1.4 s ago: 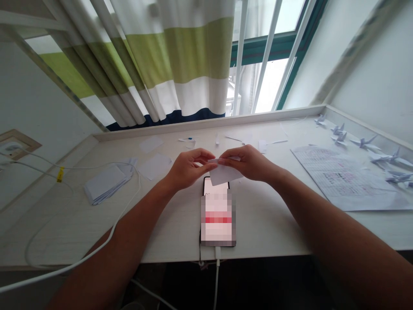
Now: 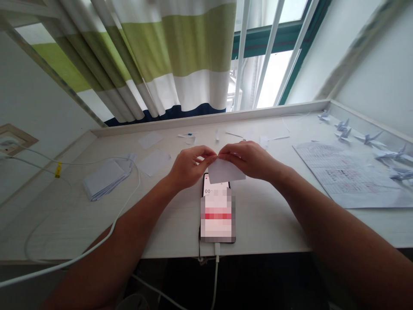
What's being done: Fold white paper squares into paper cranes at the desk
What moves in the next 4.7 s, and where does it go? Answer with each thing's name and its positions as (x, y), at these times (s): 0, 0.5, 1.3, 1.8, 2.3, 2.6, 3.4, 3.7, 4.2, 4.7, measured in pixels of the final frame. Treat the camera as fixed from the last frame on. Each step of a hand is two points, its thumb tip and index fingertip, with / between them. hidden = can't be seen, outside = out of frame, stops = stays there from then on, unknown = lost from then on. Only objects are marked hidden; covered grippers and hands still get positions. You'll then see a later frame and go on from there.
small white paper sheet: (225, 170) (224, 171) (223, 165) (221, 166) (222, 169) (222, 170) (223, 158) (224, 159) (223, 160) (221, 165)
left hand: (217, 157)/(217, 157) (218, 158)/(218, 158) (214, 154)/(215, 154) (214, 156)/(213, 158) (218, 159)/(216, 157) (214, 154)/(212, 162) (203, 137)/(209, 149) (210, 150)/(208, 152) (210, 150)/(208, 155) (215, 156)/(210, 156)
right hand: (221, 153)/(219, 159) (221, 153)/(220, 160) (226, 151)/(217, 149) (225, 148)/(218, 150) (220, 150)/(221, 154) (218, 152)/(219, 154) (222, 143)/(222, 143) (223, 144)/(222, 144) (222, 147)/(222, 147) (218, 152)/(220, 150)

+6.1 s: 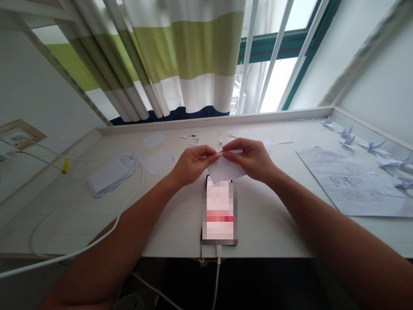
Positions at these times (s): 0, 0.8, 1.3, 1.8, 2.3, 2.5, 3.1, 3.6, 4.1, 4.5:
small white paper sheet: (225, 168) (224, 170) (224, 172) (225, 170) (224, 165) (229, 155) (231, 157) (231, 159) (229, 161) (228, 161)
left hand: (220, 156)/(219, 159) (222, 157)/(220, 160) (223, 158)/(221, 162) (223, 158)/(220, 159) (219, 154)/(216, 156) (203, 135)/(210, 149) (213, 144)/(212, 154) (217, 152)/(216, 152) (219, 153)/(214, 159) (211, 142)/(215, 159)
right hand: (223, 153)/(223, 151) (222, 155)/(223, 149) (220, 156)/(222, 150) (224, 151)/(224, 143) (230, 143)/(226, 136) (238, 134)/(237, 128) (236, 135)/(236, 132) (234, 136)/(234, 134) (227, 147)/(228, 138) (227, 147)/(228, 139)

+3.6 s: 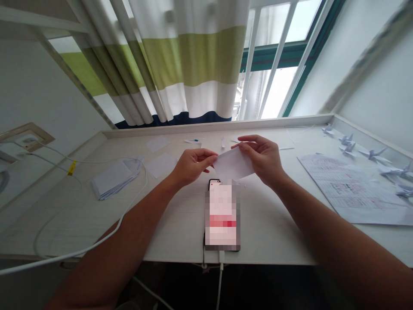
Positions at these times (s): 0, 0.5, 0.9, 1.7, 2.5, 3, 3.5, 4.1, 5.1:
small white paper sheet: (234, 164) (232, 167) (231, 167) (227, 162) (229, 172) (230, 174) (227, 177) (226, 171) (224, 169)
left hand: (220, 157)/(218, 157) (222, 158)/(217, 164) (215, 147)/(218, 164) (219, 154)/(216, 154) (223, 159)/(221, 160) (225, 161)/(223, 160) (225, 161)/(222, 162) (221, 156)/(218, 159) (218, 154)/(215, 158)
right hand: (237, 142)/(237, 140) (230, 153)/(231, 144) (230, 152)/(231, 145) (232, 148)/(232, 144) (227, 156)/(222, 161) (225, 159)/(223, 165) (223, 161)/(221, 168) (228, 158)/(226, 163) (235, 155)/(234, 160)

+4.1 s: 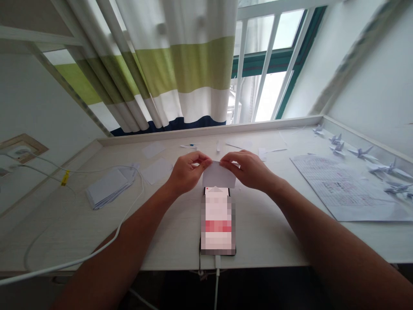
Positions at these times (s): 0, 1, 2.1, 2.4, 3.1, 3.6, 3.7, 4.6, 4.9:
right hand: (221, 162)/(220, 167) (228, 158)/(228, 164) (225, 155)/(225, 160) (223, 156)/(224, 161) (224, 160)/(223, 163) (225, 158)/(224, 161) (225, 159)/(224, 161) (231, 154)/(228, 160) (230, 155)/(228, 158)

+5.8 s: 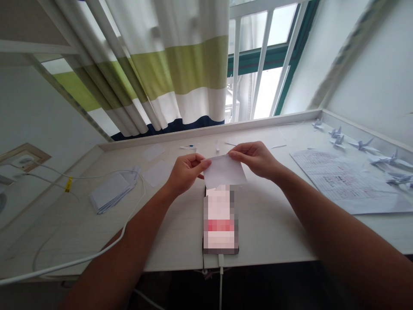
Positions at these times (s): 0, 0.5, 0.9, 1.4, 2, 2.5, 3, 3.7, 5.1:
small white paper sheet: (224, 171) (220, 179) (223, 181) (221, 178) (221, 173) (226, 174) (221, 170) (219, 163) (217, 168)
left hand: (213, 159)/(208, 165) (218, 165)/(216, 167) (221, 167)/(215, 172) (218, 165)/(212, 170) (214, 161)/(214, 162) (215, 164)/(218, 161) (213, 162)/(212, 157) (209, 158)/(208, 153) (213, 163)/(215, 161)
right hand: (228, 154)/(226, 157) (218, 163)/(219, 164) (219, 165)/(214, 152) (220, 163)/(225, 169) (221, 161)/(221, 158) (224, 156)/(224, 154) (225, 152)/(227, 151) (225, 151)/(225, 148) (219, 161)/(216, 162)

